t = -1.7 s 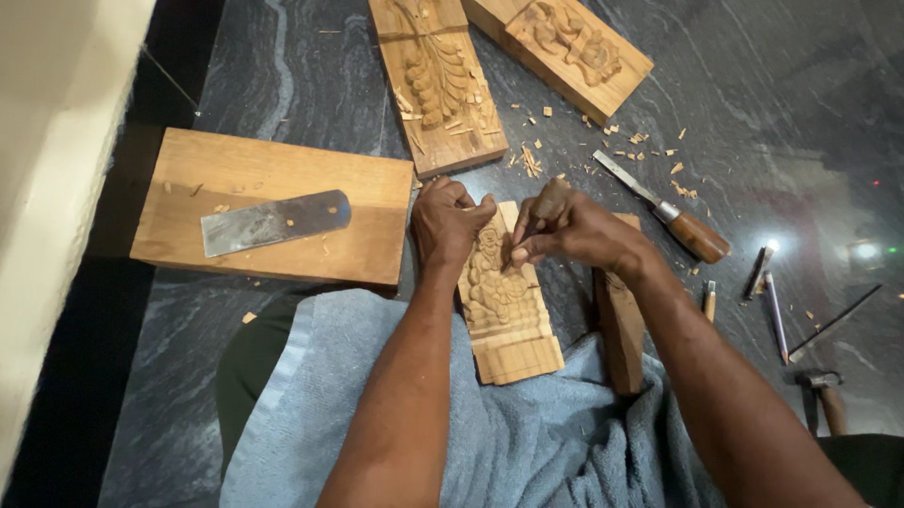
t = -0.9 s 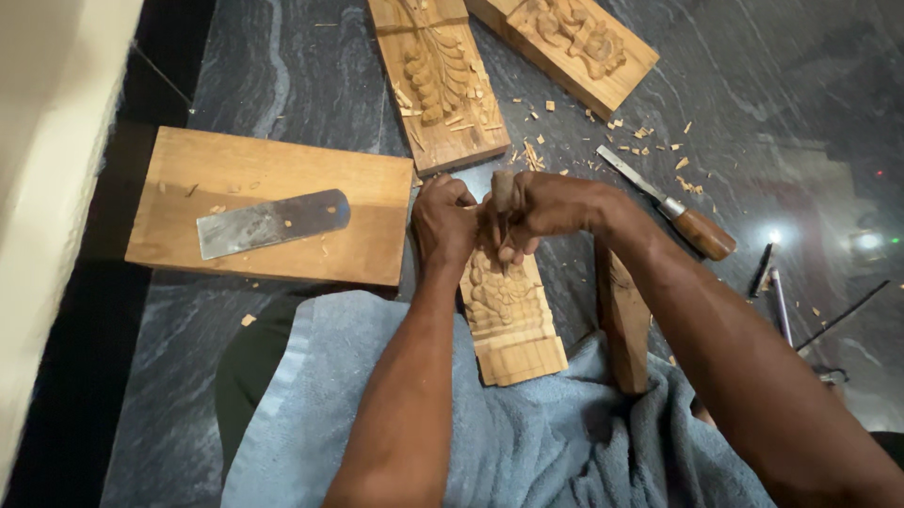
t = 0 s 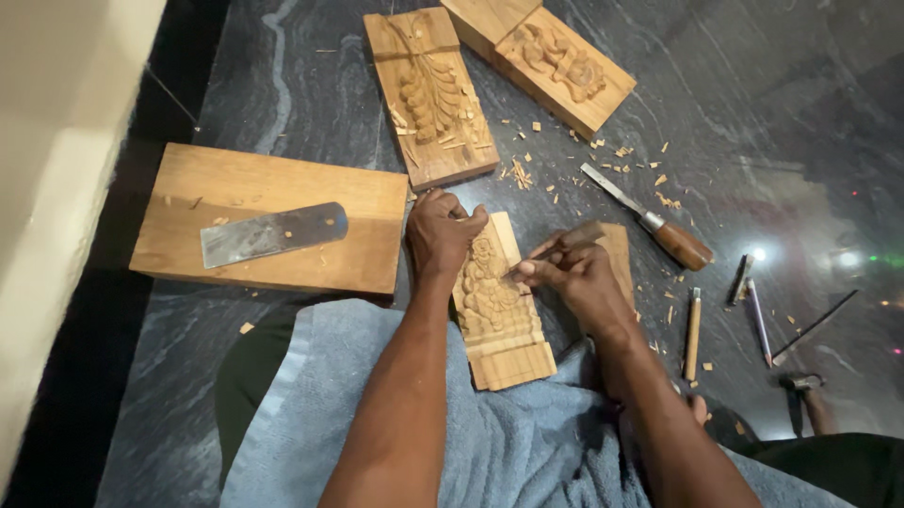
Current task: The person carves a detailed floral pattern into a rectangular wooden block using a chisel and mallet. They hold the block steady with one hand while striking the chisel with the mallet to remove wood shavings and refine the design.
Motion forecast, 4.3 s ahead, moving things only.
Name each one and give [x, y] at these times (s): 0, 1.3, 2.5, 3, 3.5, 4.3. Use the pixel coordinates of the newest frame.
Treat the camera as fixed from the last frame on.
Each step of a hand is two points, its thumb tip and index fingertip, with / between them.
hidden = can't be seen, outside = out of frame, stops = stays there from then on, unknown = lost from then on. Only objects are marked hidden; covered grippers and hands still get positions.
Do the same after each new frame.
small carving chisel with brown handle: [552, 251] [596, 261] [579, 284] [591, 279] [413, 204] [434, 228]
left hand: [483, 211]/[459, 223] [482, 210]/[459, 224] [477, 203]/[458, 217] [572, 313]/[575, 284] [451, 223]/[459, 210] [464, 239]/[464, 237]
right hand: [527, 263]/[526, 265] [566, 264]/[566, 261] [574, 293]/[579, 274] [614, 298]/[594, 250] [651, 292]/[654, 246] [570, 320]/[618, 279]

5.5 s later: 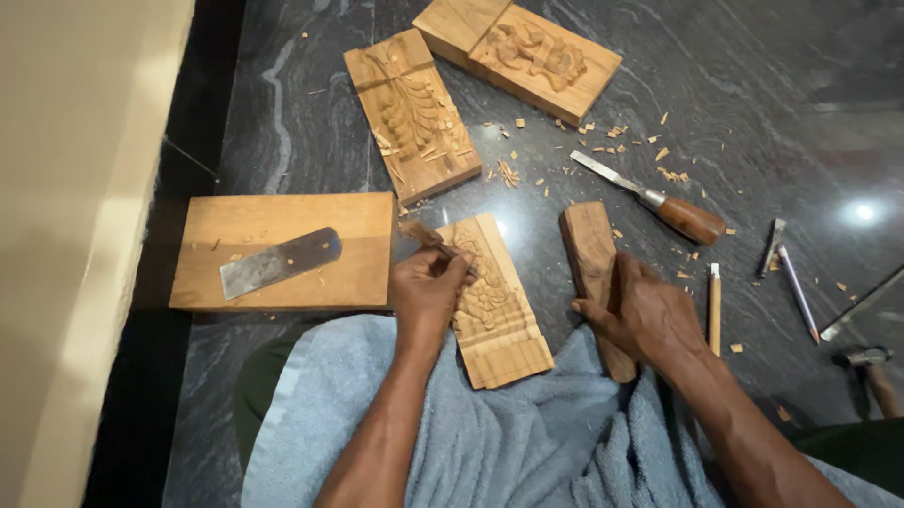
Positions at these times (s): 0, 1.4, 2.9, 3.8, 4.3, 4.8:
small carving chisel with brown handle: [441, 247] [461, 247] [434, 225] [408, 199] [460, 216] [486, 224]
dark wooden club mallet: [599, 288] [580, 187] [596, 228] [571, 289] [558, 278] [561, 271]
left hand: [466, 255]/[467, 260] [478, 256]/[471, 251] [460, 230]/[463, 227] [439, 210]/[438, 206] [477, 240]/[476, 238] [493, 252]/[491, 252]
right hand: [580, 304]/[620, 265] [590, 266]/[619, 176] [585, 279]/[606, 205] [506, 347]/[503, 308] [564, 315]/[582, 274] [565, 314]/[597, 261]

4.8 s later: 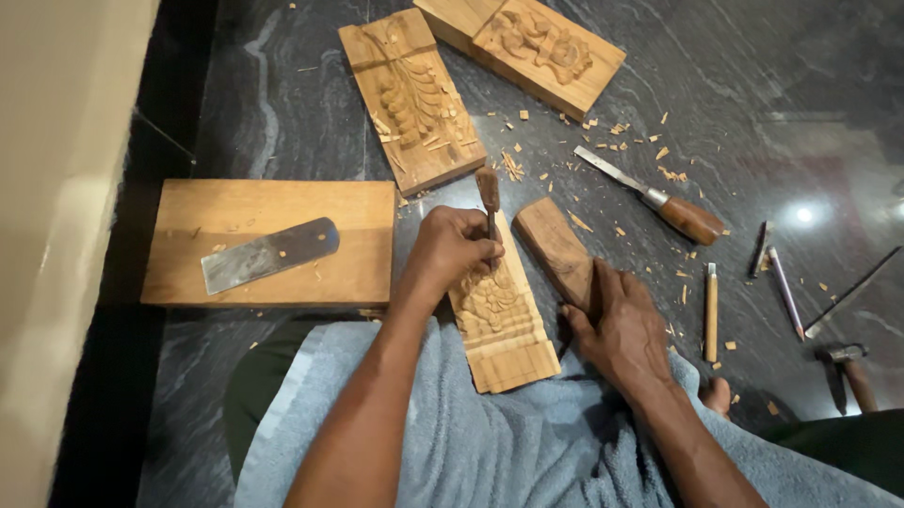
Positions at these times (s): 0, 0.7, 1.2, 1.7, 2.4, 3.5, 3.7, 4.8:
light wooden block with floral carving: [500, 305] [500, 305] [502, 305] [479, 306] [475, 306] [481, 316] [483, 314] [496, 331]
small carving chisel with brown handle: [492, 219] [563, 275] [577, 353] [513, 327] [497, 329] [533, 325] [543, 333] [535, 262]
dark wooden club mallet: [568, 268] [579, 284] stops
left hand: [498, 248]/[496, 248] [532, 281]/[555, 267] [480, 219]/[488, 192] [460, 245]/[473, 224] [442, 240]/[447, 230] [448, 245]/[448, 232] [460, 251]/[453, 233] [495, 280]/[505, 242]
right hand: [569, 311]/[602, 258] [608, 270]/[594, 242] [581, 364]/[568, 321] [510, 359]/[501, 306] [486, 346]/[488, 320] [538, 346]/[527, 305] [540, 344]/[533, 308] [545, 266]/[546, 241]

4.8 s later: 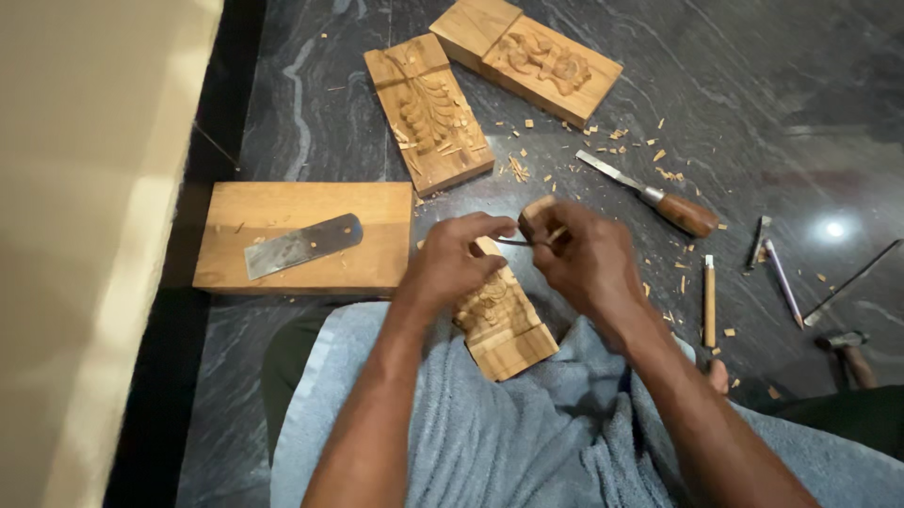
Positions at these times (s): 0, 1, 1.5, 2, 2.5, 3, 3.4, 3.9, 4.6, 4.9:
small carving chisel with brown handle: [533, 241] [458, 227] [463, 229] [469, 225] [470, 227] [474, 224] [476, 228] [459, 223] [463, 222] [456, 220]
dark wooden club mallet: [572, 265] [572, 265] [574, 262] [589, 236] [614, 169] [540, 134] [535, 171] [657, 230] [627, 236] [603, 259]
left hand: [498, 261]/[506, 227] [478, 246]/[474, 247] [480, 247]/[476, 245] [477, 246]/[472, 240] [480, 246]/[473, 240] [483, 244]/[476, 239] [482, 248]/[475, 245] [478, 238]/[475, 230] stops
right hand: [542, 245]/[542, 223] [581, 306]/[606, 268] [576, 305]/[602, 266] [597, 288]/[614, 261] [598, 257]/[639, 187] [561, 197]/[579, 109] [579, 209]/[554, 143] [639, 290]/[669, 237] [617, 298]/[649, 242] [600, 313]/[622, 268]

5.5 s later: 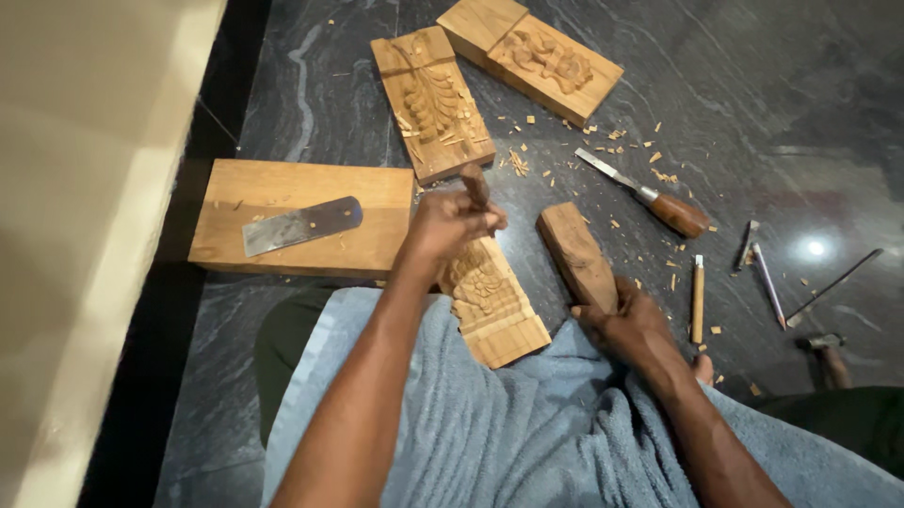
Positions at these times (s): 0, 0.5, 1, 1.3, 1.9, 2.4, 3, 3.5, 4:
small carving chisel with brown handle: [483, 205] [541, 257] [539, 290] [515, 292] [501, 285] [498, 289] [509, 283] [513, 277] [503, 279]
left hand: [492, 215]/[497, 209] [515, 234]/[519, 252] [441, 210]/[443, 189] [453, 222]/[463, 210] [464, 217]/[476, 208] [479, 211]/[479, 208] [477, 213]/[475, 209] [469, 227]/[489, 207] [467, 224]/[490, 205]
right hand: [581, 313]/[596, 286] [552, 272]/[566, 204] [539, 301]/[539, 272] [512, 311]/[499, 270] [489, 298]/[489, 263] [493, 306]/[492, 263] [503, 297]/[490, 274] [516, 283]/[510, 263] [501, 289]/[486, 260]

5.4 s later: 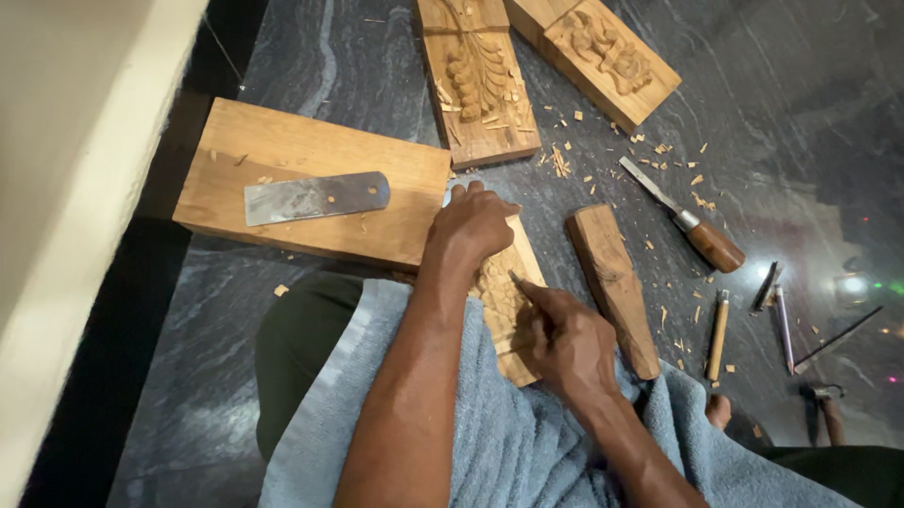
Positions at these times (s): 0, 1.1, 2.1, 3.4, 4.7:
light wooden block with floral carving: [508, 296] [507, 300] [767, 337] [859, 354] [512, 265]
small carving chisel with brown handle: [538, 305] [611, 321] outside outside [698, 303]
left hand: [497, 225]/[519, 210] [454, 216]/[448, 184] [721, 418]/[871, 335] [794, 459]/[834, 316] [489, 282]/[518, 214]
right hand: [541, 319]/[524, 280] [605, 331]/[600, 312] [882, 354]/[843, 327] outside [670, 300]/[685, 298]

